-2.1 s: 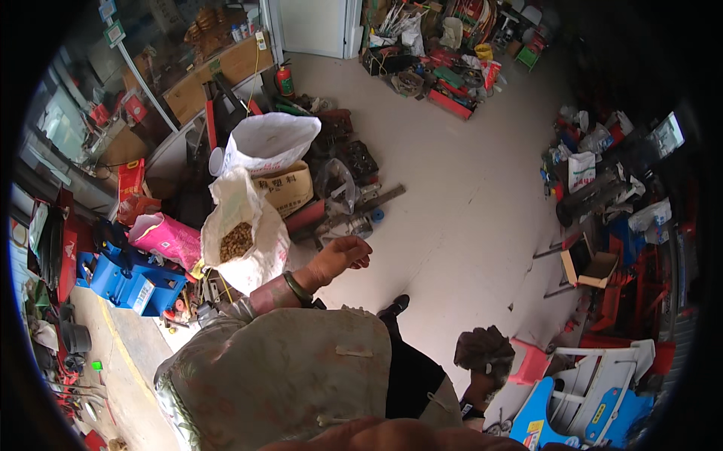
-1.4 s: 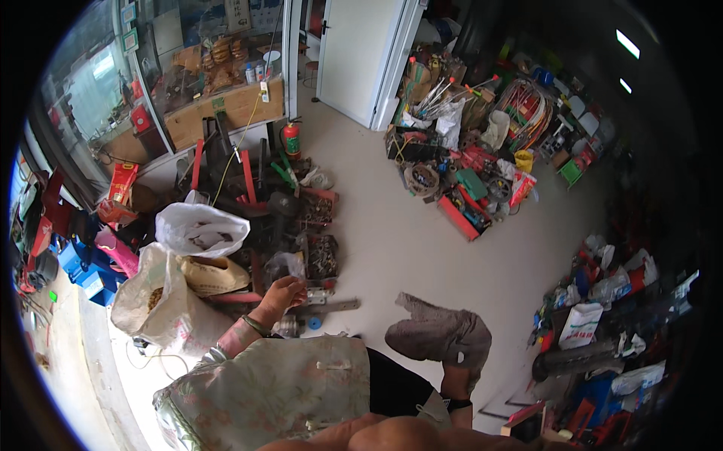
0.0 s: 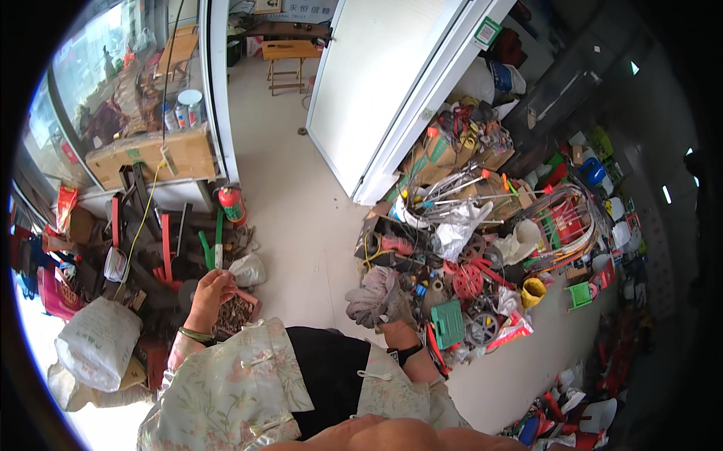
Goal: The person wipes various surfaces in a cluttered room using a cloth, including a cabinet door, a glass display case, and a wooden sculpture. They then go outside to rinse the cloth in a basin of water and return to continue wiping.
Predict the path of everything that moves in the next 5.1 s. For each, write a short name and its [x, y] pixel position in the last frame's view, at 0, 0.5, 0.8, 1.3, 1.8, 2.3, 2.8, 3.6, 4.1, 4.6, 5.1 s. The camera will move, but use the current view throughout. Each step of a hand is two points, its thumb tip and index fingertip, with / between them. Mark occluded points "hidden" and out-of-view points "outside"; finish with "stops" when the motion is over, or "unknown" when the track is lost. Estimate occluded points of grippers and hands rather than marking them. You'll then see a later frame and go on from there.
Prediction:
gray-brown cloth: [377, 298] [407, 134] [413, 65] [431, 29] [436, 39] [445, 35] [467, 42] [390, 49] [323, 44] [249, 50] [181, 68]
white door with black handle: [378, 85] [378, 85] [378, 85] [412, 71] [430, 91] [457, 106] [479, 118] [420, 94] [390, 78] [345, 59] [279, 40]
left hand: [223, 279]/[227, 283] [258, 163]/[260, 166] [256, 137]/[259, 139] [260, 85]/[262, 86] [269, 63]/[270, 65] [283, 60]/[284, 62] [288, 51]/[288, 53] [274, 60]/[276, 62] [233, 70]/[235, 72] [210, 96]/[211, 99] [210, 102]/[206, 112]
right hand: [380, 332]/[372, 330] [403, 130]/[395, 126] [414, 58]/[408, 54] [420, 18]/[418, 17] [431, 21]/[432, 23] [444, 31]/[445, 34] [457, 41]/[459, 44] [388, 37]/[390, 39] [337, 62]/[340, 63] [282, 57]/[285, 59] [189, 64]/[184, 69]

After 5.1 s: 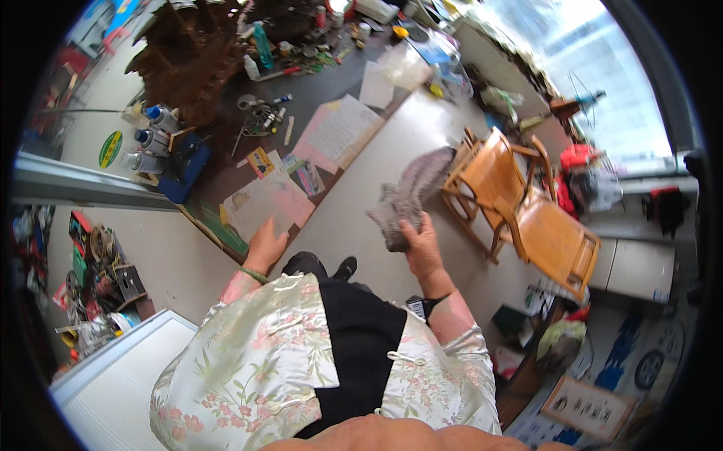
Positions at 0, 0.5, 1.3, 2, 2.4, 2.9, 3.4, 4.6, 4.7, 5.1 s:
gray-brown cloth: [407, 203] [321, 130] [301, 19] [193, 35] [198, 34] outside [189, 30] [201, 9] [191, 1] [152, 37]
left hand: [284, 236]/[272, 219] [282, 234]/[269, 234] [177, 138]/[166, 141] [220, 246]/[214, 251] [230, 242]/[224, 245] [208, 343]/[200, 341] [54, 269]/[51, 263] [154, 45]/[141, 35] [154, 46]/[141, 37] [151, 58]/[142, 46]
right hand: [403, 224]/[404, 211] [320, 184]/[307, 158] outside [168, 33]/[159, 13] [184, 30]/[178, 6] outside [200, 32]/[190, 13] [205, 13]/[195, 0] [186, 8]/outside [155, 36]/[139, 23]

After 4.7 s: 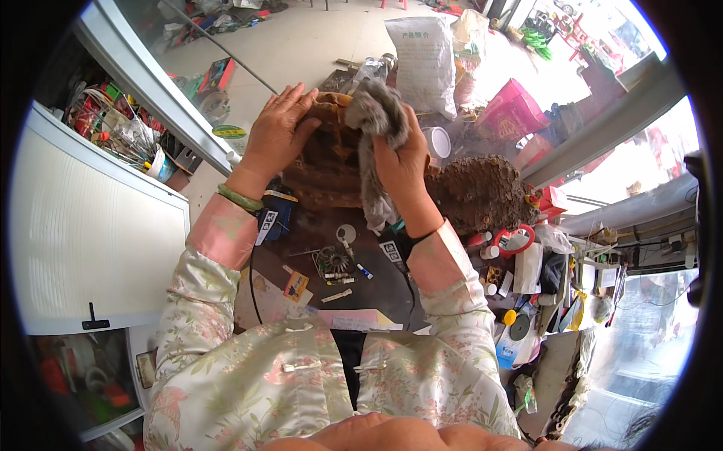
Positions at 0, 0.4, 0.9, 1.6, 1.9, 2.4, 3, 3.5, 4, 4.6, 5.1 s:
gray-brown cloth: [376, 126] [306, 122] [424, 134] [411, 151] [408, 141] [407, 141] [441, 127] [427, 147] [424, 178] [362, 166] [356, 186]
right hand: [365, 127]/[371, 97] [314, 119]/[307, 87] [419, 122]/[436, 105] [417, 146]/[424, 135] [408, 143]/[416, 129] [406, 149]/[416, 132] [448, 115]/[447, 105] [434, 129]/[440, 129] [430, 158]/[446, 146] [356, 180]/[368, 166] [367, 173]/[366, 157]

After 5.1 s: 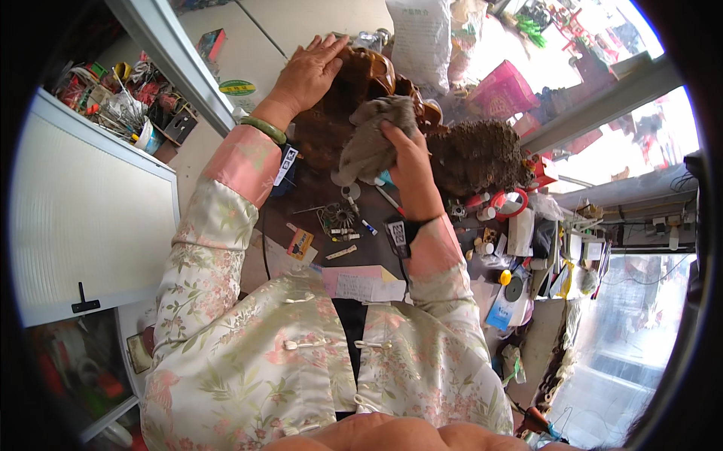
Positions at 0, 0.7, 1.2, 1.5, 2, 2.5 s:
gray-brown cloth: [375, 135] [256, 145] [326, 73] [333, 79] [334, 76] [299, 87]
left hand: [337, 60]/[340, 36] [234, 132]/[243, 114] [337, 77]/[331, 52] [338, 57]/[336, 48] [334, 48]/[339, 43] [300, 82]/[308, 65]
right hand: [387, 123]/[385, 109] [413, 156]/[406, 156] [403, 68]/[402, 58] [398, 73]/[394, 62] [400, 73]/[396, 60] [404, 74]/[399, 61]

